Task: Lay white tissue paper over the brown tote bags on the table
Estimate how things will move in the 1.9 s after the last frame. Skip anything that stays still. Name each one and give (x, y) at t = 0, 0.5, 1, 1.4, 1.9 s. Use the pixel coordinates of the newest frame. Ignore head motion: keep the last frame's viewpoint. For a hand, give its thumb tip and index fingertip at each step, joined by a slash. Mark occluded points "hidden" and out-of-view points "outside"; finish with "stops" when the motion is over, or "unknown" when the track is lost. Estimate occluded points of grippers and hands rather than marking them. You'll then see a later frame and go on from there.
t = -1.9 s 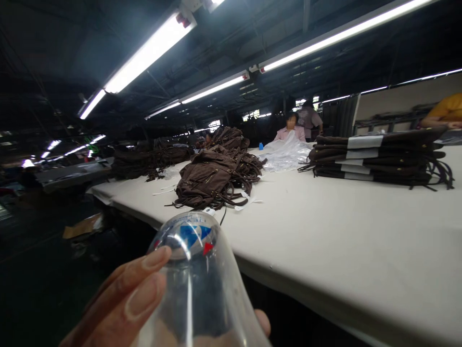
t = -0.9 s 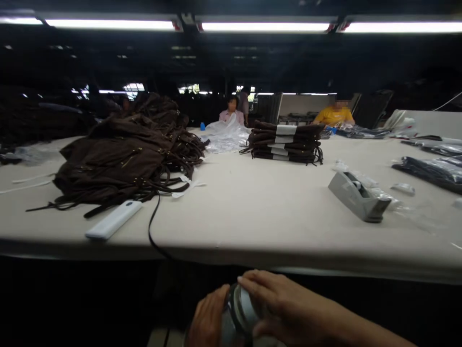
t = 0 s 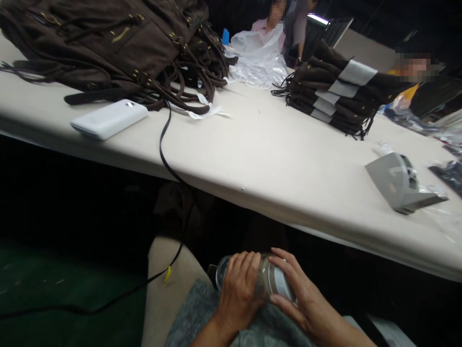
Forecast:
clear plastic water bottle: (244, 275) (241, 277) (238, 276) (232, 273) (232, 274)
pale bottle lid: (282, 282) (277, 279) (269, 274) (263, 265) (261, 271)
left hand: (269, 288)/(260, 257) (255, 289)/(255, 258) (251, 288)/(249, 253) (244, 283)/(247, 251) (242, 286)/(246, 253)
right hand: (275, 294)/(268, 261) (275, 292)/(271, 258) (273, 299)/(265, 254) (259, 271)/(258, 253) (259, 285)/(253, 253)

